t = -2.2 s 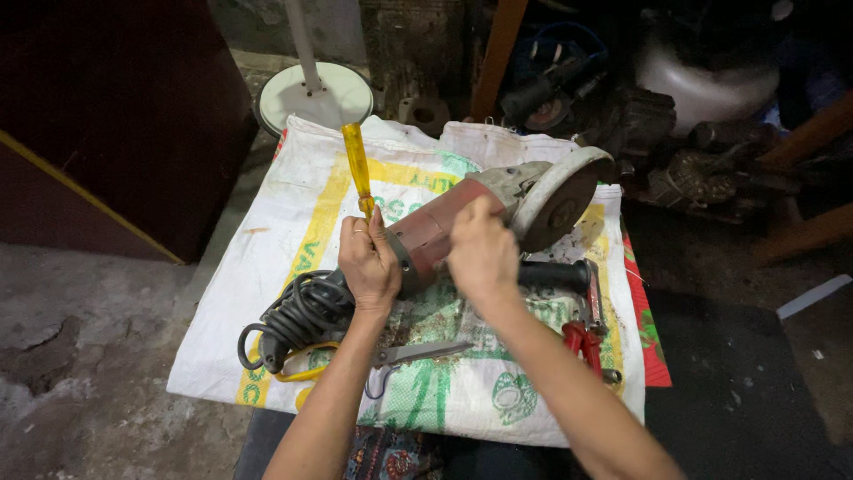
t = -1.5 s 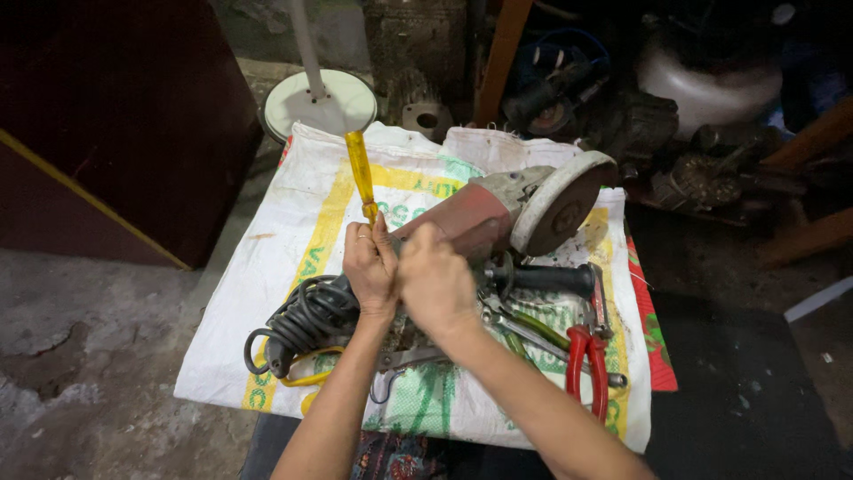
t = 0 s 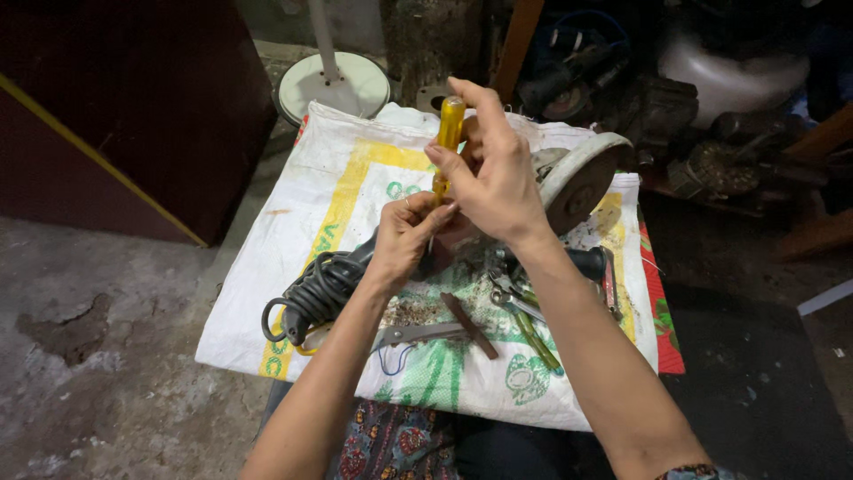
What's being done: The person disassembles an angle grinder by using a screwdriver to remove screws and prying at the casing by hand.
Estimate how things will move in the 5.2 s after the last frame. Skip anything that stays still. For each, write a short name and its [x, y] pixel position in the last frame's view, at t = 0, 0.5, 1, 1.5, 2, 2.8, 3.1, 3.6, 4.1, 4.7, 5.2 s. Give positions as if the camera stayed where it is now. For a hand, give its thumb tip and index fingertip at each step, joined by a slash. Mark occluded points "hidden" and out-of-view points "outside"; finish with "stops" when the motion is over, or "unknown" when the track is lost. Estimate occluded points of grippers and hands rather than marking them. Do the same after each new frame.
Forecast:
yellow-handled screwdriver: [441, 173] [439, 176] [437, 179] [441, 184] [434, 187] [450, 196] [451, 184] [438, 191] [442, 189] [437, 183] [445, 188]
left hand: [449, 209]/[456, 207] [445, 207]/[455, 205] [442, 213]/[451, 206] [434, 221]/[438, 215] [429, 218]/[445, 207] [433, 224]/[455, 210] [450, 217]/[434, 215] [445, 223]/[456, 215] [441, 217]/[440, 208] [435, 223]/[444, 218] [438, 229]/[428, 224]
right hand: [431, 150]/[457, 83] [429, 146]/[448, 78] [430, 155]/[438, 102] [407, 153]/[450, 118] [416, 169]/[423, 140] [480, 73]/[485, 151] [442, 67]/[438, 116] [404, 91]/[398, 148] [407, 66]/[401, 104] [412, 73]/[402, 118] [441, 64]/[432, 139]

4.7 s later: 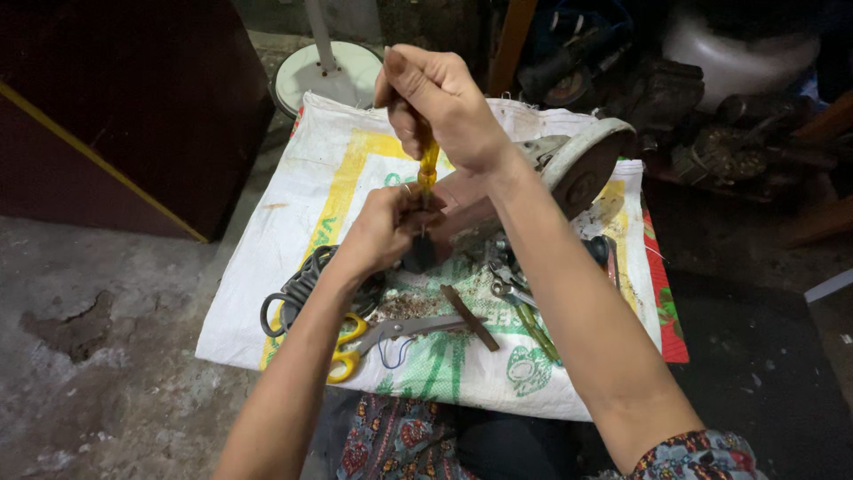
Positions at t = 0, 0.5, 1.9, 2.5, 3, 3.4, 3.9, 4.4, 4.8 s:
left hand: [428, 215]/[436, 209] [431, 221]/[421, 216] [435, 215]/[428, 211] [436, 218]/[442, 209] [436, 223]/[426, 207] [436, 216]/[420, 216] [439, 219]/[423, 214] [428, 211]/[419, 210] [429, 208]/[430, 197]
right hand: [394, 60]/[388, 108] [423, 50]/[417, 127] [417, 50]/[416, 93] [388, 68]/[382, 108] [389, 64]/[384, 126] [386, 88]/[406, 103] [395, 151]/[445, 123] [395, 156]/[424, 99] [417, 155]/[416, 131]

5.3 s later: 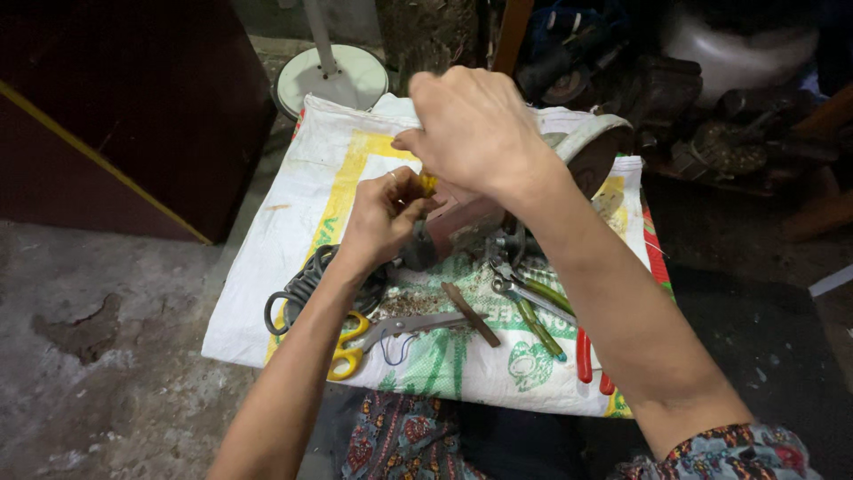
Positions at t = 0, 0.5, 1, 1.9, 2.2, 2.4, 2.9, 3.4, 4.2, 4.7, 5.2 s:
yellow-handled screwdriver: [428, 180] [419, 161] [428, 168] [420, 172] [419, 176] [418, 172] [421, 161] [421, 176] [423, 175] [429, 170] [433, 188]
red and grey angle grinder: [473, 211] [473, 211] [473, 211] [473, 211] [473, 211] [473, 211] [473, 211] [473, 211] [473, 211] [473, 211] [457, 218]
left hand: [426, 202]/[424, 199] [430, 211]/[439, 203] [423, 204]/[435, 190] [424, 207]/[431, 197] [418, 201]/[423, 199] [421, 203]/[412, 208] [420, 207]/[437, 196] [431, 211]/[425, 194] [431, 208]/[423, 204] [428, 215]/[420, 199] [436, 277]/[395, 192]
right hand: [394, 142]/[427, 117] [391, 165]/[407, 117] [428, 149]/[421, 131] [419, 159]/[409, 136] [393, 153]/[432, 107] [399, 145]/[423, 116] [399, 165]/[415, 116] [414, 165]/[413, 139] [409, 154]/[412, 124] [415, 145]/[411, 98] [419, 163]/[419, 115]

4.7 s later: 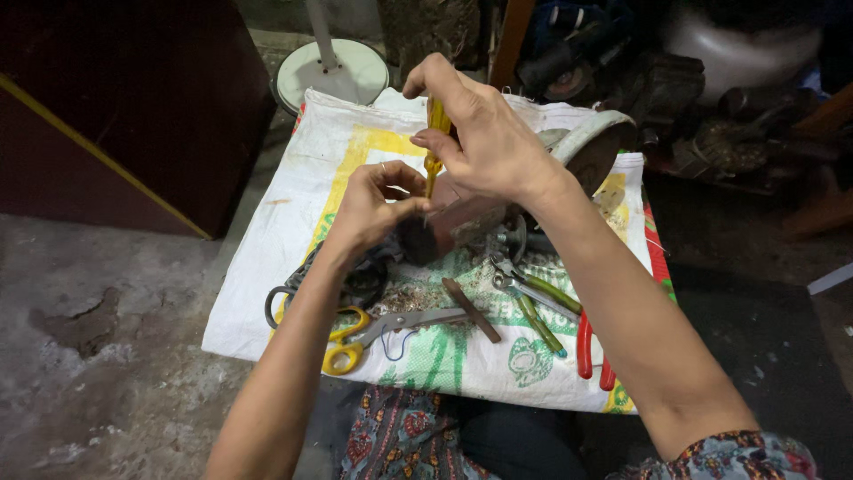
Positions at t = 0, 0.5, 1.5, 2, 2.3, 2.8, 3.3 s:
yellow-handled screwdriver: [433, 160] [438, 177] [487, 226] [487, 259] [458, 282] stops
red and grey angle grinder: [473, 208] [461, 209] [462, 193] [472, 188] stops
left hand: [430, 207]/[423, 191] [438, 269]/[398, 183] [438, 264]/[404, 202] [436, 263]/[411, 189] [432, 269]/[414, 181] [423, 270]/[409, 185] [422, 274]/[407, 187]
right hand: [418, 135]/[415, 87] [423, 153]/[423, 104] [475, 197]/[471, 171] [456, 232]/[480, 192] [436, 203]/[457, 165] [502, 192]/[539, 167] [504, 216]/[541, 168]

